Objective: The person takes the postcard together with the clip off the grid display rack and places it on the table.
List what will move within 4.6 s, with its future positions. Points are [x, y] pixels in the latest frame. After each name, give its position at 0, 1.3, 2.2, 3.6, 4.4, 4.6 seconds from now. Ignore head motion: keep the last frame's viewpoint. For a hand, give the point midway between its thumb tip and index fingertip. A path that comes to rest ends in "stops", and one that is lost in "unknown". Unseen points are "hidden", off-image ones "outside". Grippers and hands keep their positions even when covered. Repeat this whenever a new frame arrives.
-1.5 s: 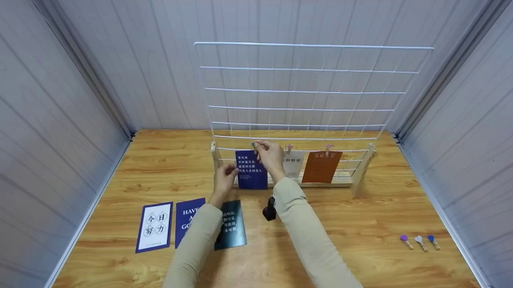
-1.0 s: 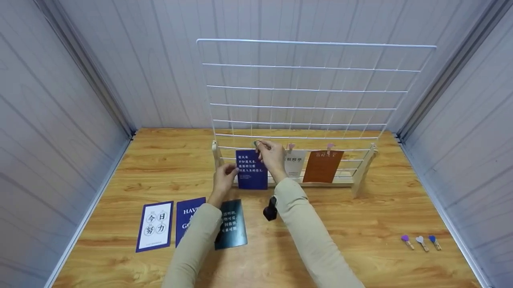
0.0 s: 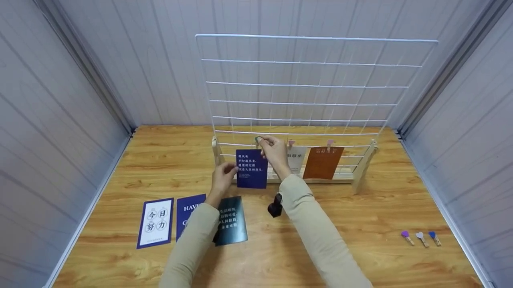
blue postcard with Chinese text: [252, 169] [263, 183] [269, 198] [265, 220] stops
teal heart clip: [258, 142] [288, 165] [311, 186] [362, 219] [387, 230] [389, 231]
left hand: [235, 166] [245, 180] [251, 195] [249, 213] stops
right hand: [255, 137] [285, 160] [309, 181] [360, 214] [385, 222] [387, 224]

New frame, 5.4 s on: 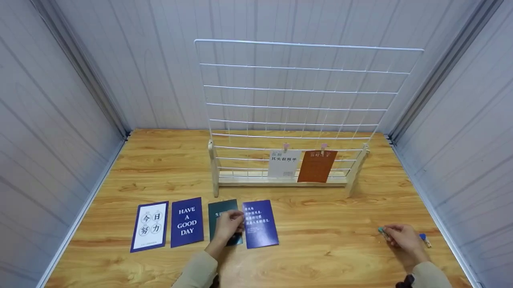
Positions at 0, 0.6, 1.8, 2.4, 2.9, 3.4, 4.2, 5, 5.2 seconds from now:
left hand: [241, 214] [243, 205] [251, 187] [261, 181] [263, 175] [263, 172] [265, 165] stops
right hand: [381, 226] [380, 213] [347, 180] [326, 170] [311, 163] [302, 158] [292, 151] [286, 144] [284, 142]

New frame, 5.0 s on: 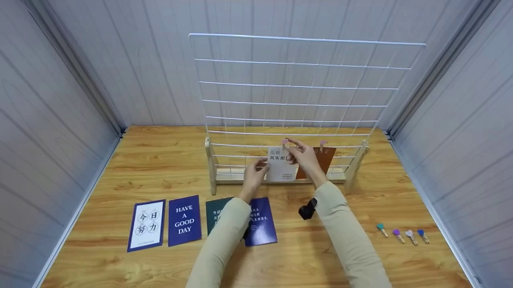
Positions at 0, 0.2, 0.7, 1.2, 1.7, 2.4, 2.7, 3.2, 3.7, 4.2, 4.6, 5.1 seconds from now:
white postcard with black text: [281, 164] [282, 165] [281, 165] [281, 165] [282, 165] [283, 168] [283, 170] [283, 175] [286, 181] [292, 189] [295, 196] [297, 207]
pink heart clip: [285, 144] [284, 144] [284, 144] [284, 144] [285, 144] [285, 143] [287, 143] [289, 146] [297, 152] [306, 159] [312, 166] [323, 175]
left hand: [266, 161] [266, 163] [267, 162] [267, 162] [268, 163] [268, 165] [268, 167] [267, 172] [270, 179] [275, 186] [278, 194] [280, 203]
right hand: [284, 141] [283, 139] [281, 138] [281, 138] [280, 139] [281, 137] [284, 137] [287, 140] [293, 145] [302, 152] [309, 159] [321, 168]

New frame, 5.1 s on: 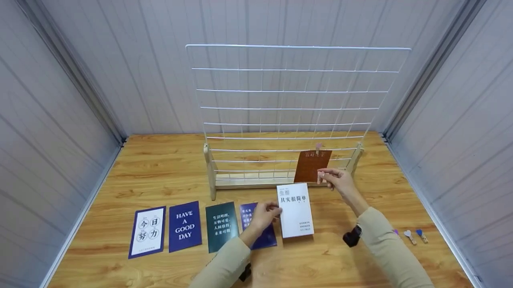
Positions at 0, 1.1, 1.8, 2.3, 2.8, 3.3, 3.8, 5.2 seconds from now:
white postcard with black text: [295, 210] [293, 223] stops
pink heart clip: [320, 177] [345, 210] [360, 225] [366, 229] [369, 231] [372, 232] [372, 232] hidden
left hand: [279, 206] [278, 219] [278, 221] [276, 220] [275, 219] [275, 207] [280, 194] [288, 175]
right hand: [317, 170] [341, 205] [356, 219] [361, 223] [365, 225] [366, 212] [355, 190] [334, 161]

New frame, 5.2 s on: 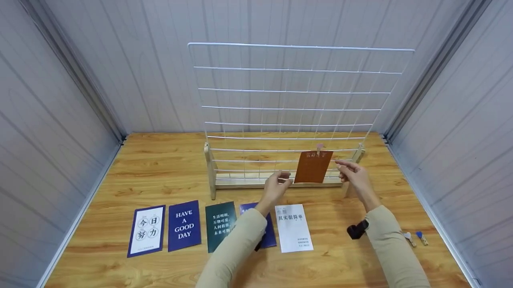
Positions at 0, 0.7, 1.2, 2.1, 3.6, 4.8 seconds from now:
orange postcard: [313, 166] [313, 166] [313, 166] [313, 166] [315, 170] [313, 180]
left hand: [289, 176] [292, 167] [295, 162] [298, 160] [299, 160] [298, 165]
right hand: [335, 162] [327, 149] [322, 144] [316, 142] stops

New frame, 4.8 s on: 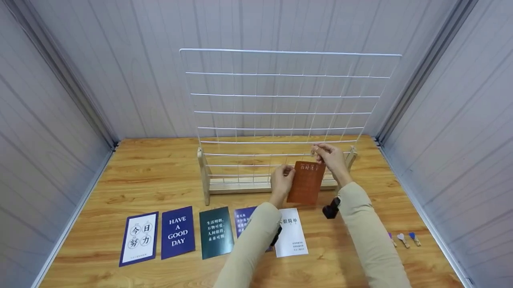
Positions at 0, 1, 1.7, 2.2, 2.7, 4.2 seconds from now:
orange postcard: [306, 183] [311, 194] [317, 208] [322, 219] [325, 233] [325, 239]
pink heart clip: [314, 150] [318, 159] [327, 169] [336, 183] [342, 209] [353, 235]
left hand: [292, 169] [294, 179] [300, 193] [302, 204] [305, 216] [301, 220]
right hand: [311, 146] [315, 153] [324, 163] [331, 177] [337, 203] [348, 229]

